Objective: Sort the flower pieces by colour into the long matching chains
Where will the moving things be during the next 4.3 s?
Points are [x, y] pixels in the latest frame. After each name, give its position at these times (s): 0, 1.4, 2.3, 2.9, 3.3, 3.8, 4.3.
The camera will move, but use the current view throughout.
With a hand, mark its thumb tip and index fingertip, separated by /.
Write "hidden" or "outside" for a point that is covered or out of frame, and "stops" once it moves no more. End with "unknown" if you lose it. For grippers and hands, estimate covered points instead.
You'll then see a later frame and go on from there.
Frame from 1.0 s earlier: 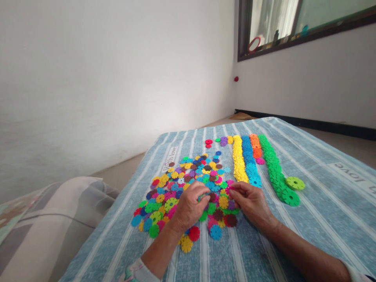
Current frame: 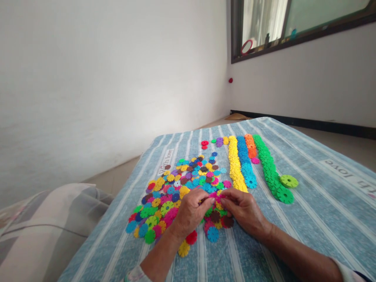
magenta flower piece: [218, 200] [219, 200] [254, 158] [255, 159] stops
magenta flower piece: [213, 199] [218, 201] [254, 158] [255, 160] hidden hidden hidden
left hand: [212, 198]/[210, 206] [215, 200]/[215, 207] [210, 199]/[210, 207] [210, 200]/[210, 209] [209, 199]/[210, 207] [207, 195]/[210, 195] [212, 186]/[220, 185]
right hand: [221, 199]/[219, 200] [221, 199]/[220, 203] [253, 157]/[252, 156] [260, 155]/[255, 155] [240, 175]/[239, 180] [219, 238]/[220, 247] [216, 238]/[217, 242]

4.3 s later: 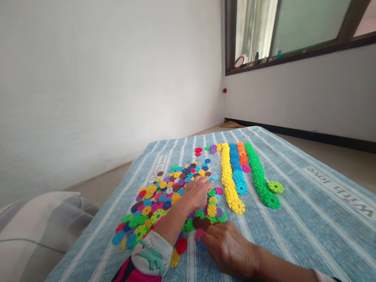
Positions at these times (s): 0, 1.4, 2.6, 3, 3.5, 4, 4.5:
magenta flower piece: hidden [203, 189] [207, 204] [213, 210] [214, 219] [230, 187] [247, 166]
left hand: [205, 193]/[212, 192] [204, 193]/[207, 190] [209, 202]/[209, 199] [215, 208]/[215, 205] [216, 217]/[217, 211] [213, 210]/[214, 208] [212, 208]/[212, 207]
right hand: [207, 247]/[208, 251] [208, 246]/[209, 248] [215, 213]/[210, 205] [211, 218]/[205, 202] [211, 226]/[209, 221] [234, 188]/[231, 193] [249, 167]/[249, 169]

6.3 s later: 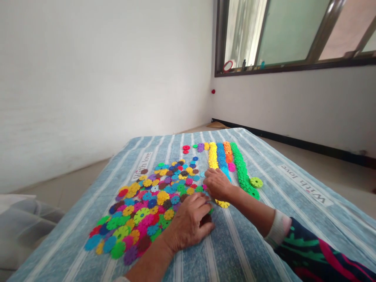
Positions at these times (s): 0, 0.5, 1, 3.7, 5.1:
magenta flower piece: [205, 186] [204, 187] [203, 191] hidden [197, 232]
left hand: [213, 225]/[215, 213] [210, 219]/[212, 211] [207, 207]/[205, 207] [203, 189]/[204, 182] [189, 185]/[194, 179]

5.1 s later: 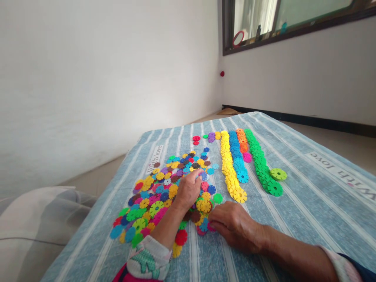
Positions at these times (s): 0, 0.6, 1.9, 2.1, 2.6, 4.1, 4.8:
magenta flower piece: [211, 226] [212, 227] [212, 227] [213, 225] [213, 222] [213, 221] [210, 219]
left hand: [199, 177]/[205, 171] [199, 179]/[204, 175] [195, 179]/[199, 176] [195, 179]/[199, 178] [195, 179]/[198, 180] [208, 217]/[213, 213] [207, 198]/[207, 192]
right hand: [211, 224]/[215, 231] [211, 223]/[215, 230] [212, 223]/[213, 230] [213, 220]/[212, 227] [214, 217]/[212, 222] stops

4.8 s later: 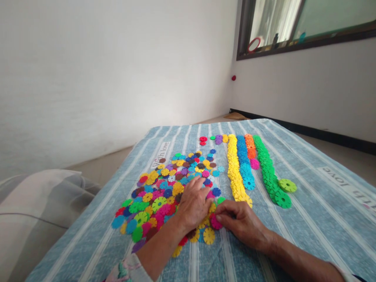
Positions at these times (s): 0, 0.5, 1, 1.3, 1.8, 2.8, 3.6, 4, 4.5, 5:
magenta flower piece: [216, 221] [217, 220] [219, 208] [219, 206] [218, 207] [254, 161] [256, 166] stops
magenta flower piece: [207, 183] [205, 191] [215, 202] [217, 203] [218, 206] [254, 161] [256, 168] stops
left hand: [210, 199]/[211, 194] [208, 194]/[207, 198] [216, 198]/[213, 204] [221, 203]/[217, 208] [221, 207]/[219, 211] [217, 205]/[216, 217] [185, 182]/[187, 187] [188, 188]/[191, 190] [206, 206]/[211, 206] [200, 200]/[203, 204]
right hand: [218, 219]/[218, 225] [217, 217]/[217, 222] [219, 203]/[222, 207] [219, 201]/[223, 206] [216, 202]/[219, 208] [260, 162]/[257, 166] [221, 222]/[221, 232] [218, 231]/[217, 236] stops

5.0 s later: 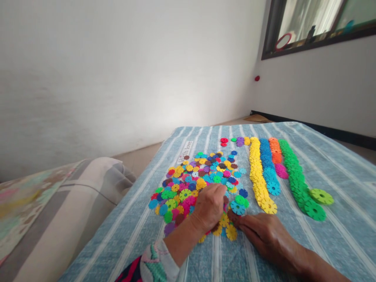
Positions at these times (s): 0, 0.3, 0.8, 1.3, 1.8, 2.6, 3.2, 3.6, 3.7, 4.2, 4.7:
magenta flower piece: hidden [211, 188] [209, 188] [209, 188] [210, 190] [212, 197] [215, 198] [226, 200] [231, 205] [240, 205] [283, 169]
left hand: [222, 194]/[225, 198] [209, 187]/[209, 192] [200, 194]/[203, 195] [211, 192]/[207, 194] [212, 192]/[212, 191] [213, 202]/[214, 201] [215, 200]/[212, 198] [227, 202]/[222, 202] [232, 208]/[226, 207] [240, 213]/[237, 211] [233, 206]/[231, 210]
right hand: [241, 225]/[238, 229] [240, 225]/[241, 234] [240, 225]/[242, 234] [241, 224]/[239, 231] [240, 224]/[238, 230] [241, 224]/[240, 231] [240, 220]/[240, 227] [242, 212]/[237, 210] [241, 211]/[237, 208] [247, 204]/[245, 211] [288, 168]/[287, 174]

